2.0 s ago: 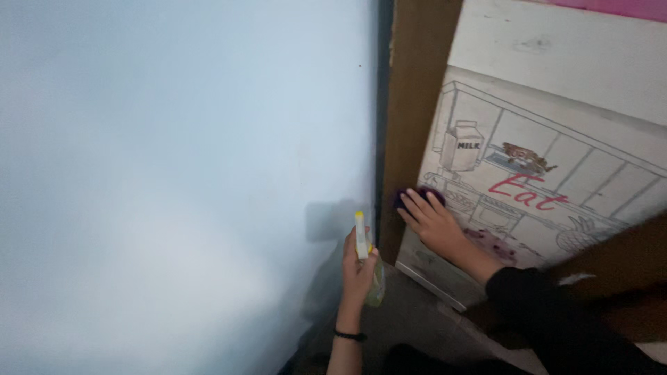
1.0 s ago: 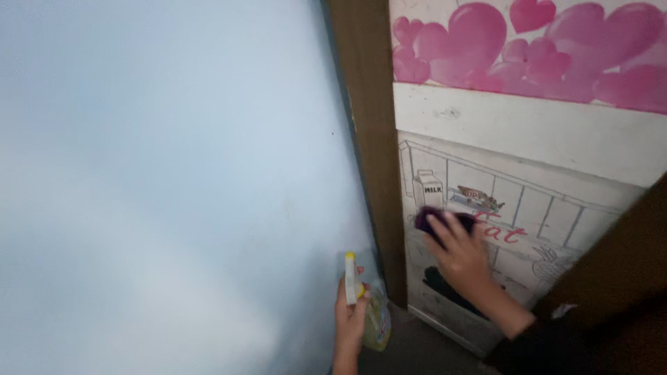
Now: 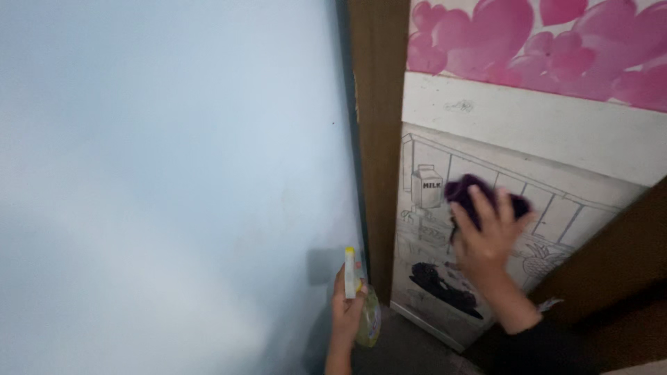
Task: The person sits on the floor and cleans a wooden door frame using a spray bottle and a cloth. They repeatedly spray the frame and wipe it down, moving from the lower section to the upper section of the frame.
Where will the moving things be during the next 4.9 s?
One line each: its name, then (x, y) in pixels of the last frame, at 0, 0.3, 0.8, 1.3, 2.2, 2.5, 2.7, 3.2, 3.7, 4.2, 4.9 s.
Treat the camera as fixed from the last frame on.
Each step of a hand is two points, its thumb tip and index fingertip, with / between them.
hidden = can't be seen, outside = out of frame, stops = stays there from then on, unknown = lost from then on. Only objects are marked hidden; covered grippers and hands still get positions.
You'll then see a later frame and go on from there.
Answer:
spray bottle with yellow nozzle: (361, 299) (356, 285) (372, 291) (372, 287) (375, 283) (382, 286) (391, 291) (408, 298) (411, 298) (422, 304) (436, 308)
dark purple cloth: (484, 202) (471, 172) (476, 192) (447, 164) (424, 157) (441, 187) (503, 213) (501, 195) (557, 219) (521, 232) (580, 241)
left hand: (365, 285)/(351, 260) (361, 277)/(346, 249) (378, 278)/(365, 252) (378, 279)/(366, 252) (382, 275)/(367, 247) (390, 280)/(375, 250) (398, 286)/(383, 255) (414, 293)/(404, 261) (417, 294)/(404, 261) (431, 300)/(425, 270) (444, 303)/(439, 272)
right hand: (458, 216)/(451, 203) (444, 186)/(438, 177) (456, 211)/(448, 198) (430, 185)/(423, 166) (408, 171)/(400, 155) (430, 207)/(420, 189) (484, 224)/(482, 208) (478, 212)/(477, 188) (531, 234)/(554, 209) (511, 241)/(510, 219) (559, 269)/(572, 235)

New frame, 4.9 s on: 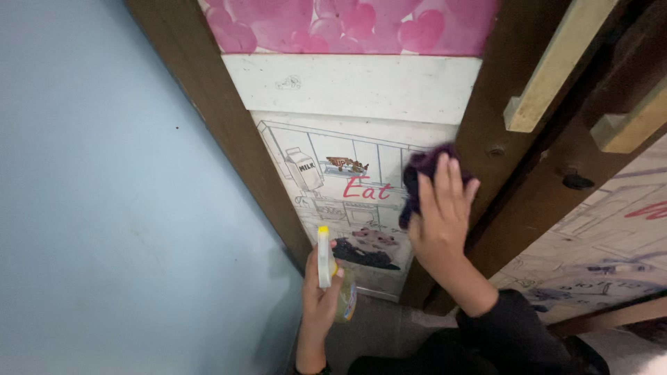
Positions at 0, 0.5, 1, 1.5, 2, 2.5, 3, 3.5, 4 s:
spray bottle with yellow nozzle: (333, 277) (336, 280) (340, 280) (348, 280) (352, 283) (354, 285) (349, 283) stops
dark purple cloth: (432, 179) (456, 187) (462, 191) (469, 203) (468, 182) (457, 202) (423, 243) (439, 189) (398, 214)
left hand: (340, 270)/(331, 242) (341, 274)/(328, 245) (346, 274)/(331, 242) (355, 277)/(343, 247) (356, 279)/(343, 247) (359, 281)/(347, 249) (353, 282)/(339, 248) (354, 280)/(339, 246) (355, 278)/(344, 249)
right hand: (423, 209)/(424, 176) (441, 206)/(459, 174) (449, 211)/(467, 178) (467, 214)/(492, 185) (455, 201)/(470, 172) (457, 218)/(463, 193) (425, 256)/(417, 246) (439, 194)/(435, 183) (391, 228)/(385, 214)

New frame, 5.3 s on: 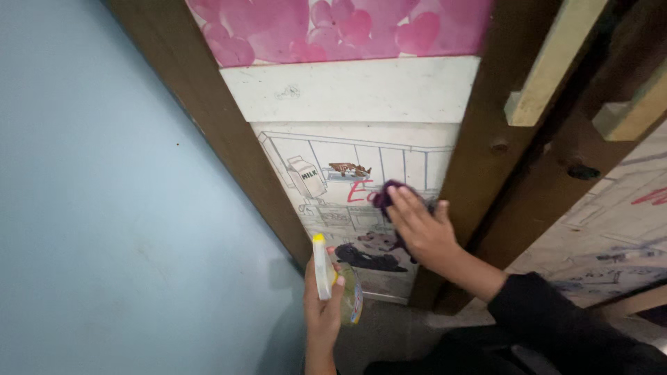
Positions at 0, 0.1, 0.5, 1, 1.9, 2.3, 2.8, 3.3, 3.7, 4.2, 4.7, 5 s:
spray bottle with yellow nozzle: (336, 283) (334, 283) (332, 281) (304, 281) (296, 281) (291, 282) (290, 283) (304, 283) (308, 282) (327, 288) (334, 287) (338, 283)
dark purple cloth: (397, 204) (410, 199) (374, 169) (350, 240) (326, 248) (344, 259) (321, 226) (342, 253) (382, 228) (384, 222) (415, 223) (431, 212)
left hand: (341, 279)/(324, 250) (339, 280)/(323, 249) (337, 276)/(326, 250) (308, 274)/(289, 250) (301, 272)/(283, 251) (297, 272)/(279, 251) (293, 273)/(277, 253) (308, 274)/(294, 252) (313, 273)/(300, 251) (333, 277)/(322, 253) (339, 276)/(329, 252) (344, 276)/(331, 249)
right hand: (405, 220)/(394, 202) (416, 208)/(408, 192) (366, 189)/(359, 172) (358, 256)/(335, 243) (337, 267)/(321, 255) (365, 274)/(348, 265) (329, 247)/(315, 233) (356, 266)/(340, 255) (402, 253)/(384, 235) (389, 232)/(371, 215) (421, 226)/(411, 213) (438, 210)/(439, 201)

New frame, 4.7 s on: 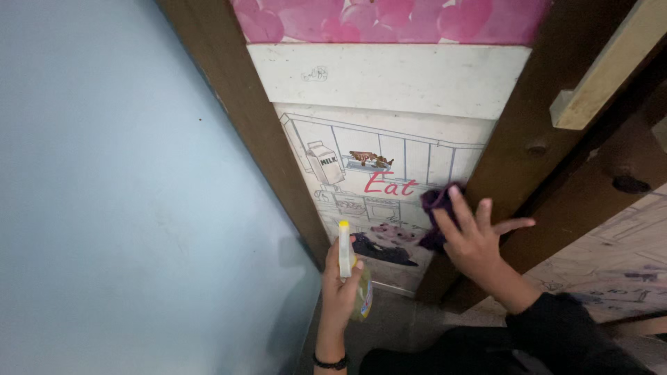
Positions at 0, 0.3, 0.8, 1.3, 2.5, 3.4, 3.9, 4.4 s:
spray bottle with yellow nozzle: (353, 272) (357, 268) (373, 272) (374, 277) (372, 275) (328, 268) (308, 267) (307, 267)
dark purple cloth: (441, 213) (461, 201) (507, 218) (472, 219) (431, 239) (385, 211) (360, 243) (338, 225)
left hand: (359, 261)/(349, 236) (364, 262)/(352, 234) (380, 265)/(369, 237) (380, 267)/(370, 238) (379, 265)/(371, 239) (332, 255)/(318, 233) (312, 255)/(294, 234) (312, 255)/(296, 236)
right hand: (448, 216)/(438, 202) (469, 200)/(471, 190) (521, 218)/(521, 214) (475, 217)/(474, 216) (445, 261)/(432, 243) (407, 233)/(388, 216) (379, 258)/(362, 248) (353, 242)/(338, 228)

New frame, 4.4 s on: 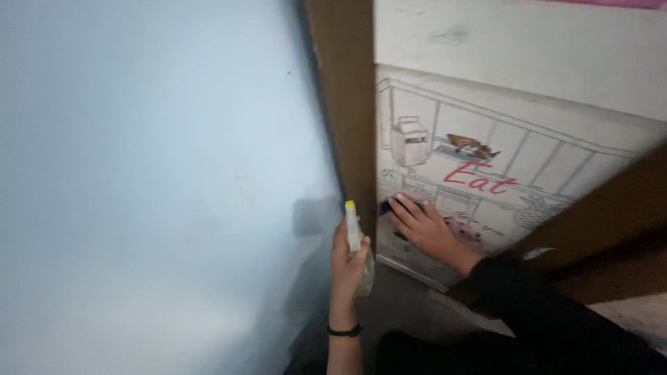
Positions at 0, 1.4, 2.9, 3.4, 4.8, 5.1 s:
spray bottle with yellow nozzle: (359, 249) (341, 251) (363, 258) (376, 258) (348, 218) (358, 211)
dark purple cloth: (394, 207) (366, 215) (424, 243) (435, 257) (415, 145) (397, 137)
left hand: (366, 238)/(351, 214) (348, 242)/(334, 220) (371, 253)/(362, 227) (386, 255)/(377, 228) (355, 213)/(340, 181) (365, 206)/(351, 178)
right hand: (408, 228)/(394, 211) (381, 234)/(366, 220) (446, 273)/(434, 254) (448, 280)/(431, 265) (417, 160)/(404, 146) (400, 155)/(384, 141)

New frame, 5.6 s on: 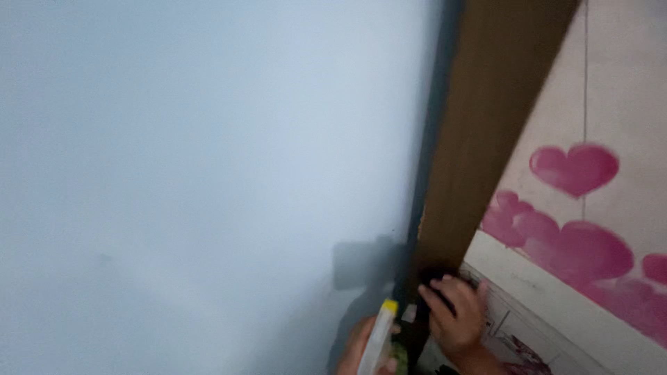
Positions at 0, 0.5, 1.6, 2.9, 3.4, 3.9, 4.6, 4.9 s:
spray bottle with yellow nozzle: (384, 345) (384, 337) (349, 305) (419, 359) outside outside (437, 343) (444, 352)
dark purple cloth: (438, 290) (425, 303) (397, 257) outside outside outside (515, 355) outside
left hand: (394, 349)/(383, 313) (390, 335)/(388, 313) (351, 304)/(363, 276) (426, 358)/(448, 326) outside outside/(515, 374) (444, 342)/(472, 321) (455, 353)/(485, 332)
right hand: (436, 303)/(425, 288) (428, 316)/(417, 302) (393, 278)/(383, 256) outside outside outside (495, 357)/(504, 340) outside

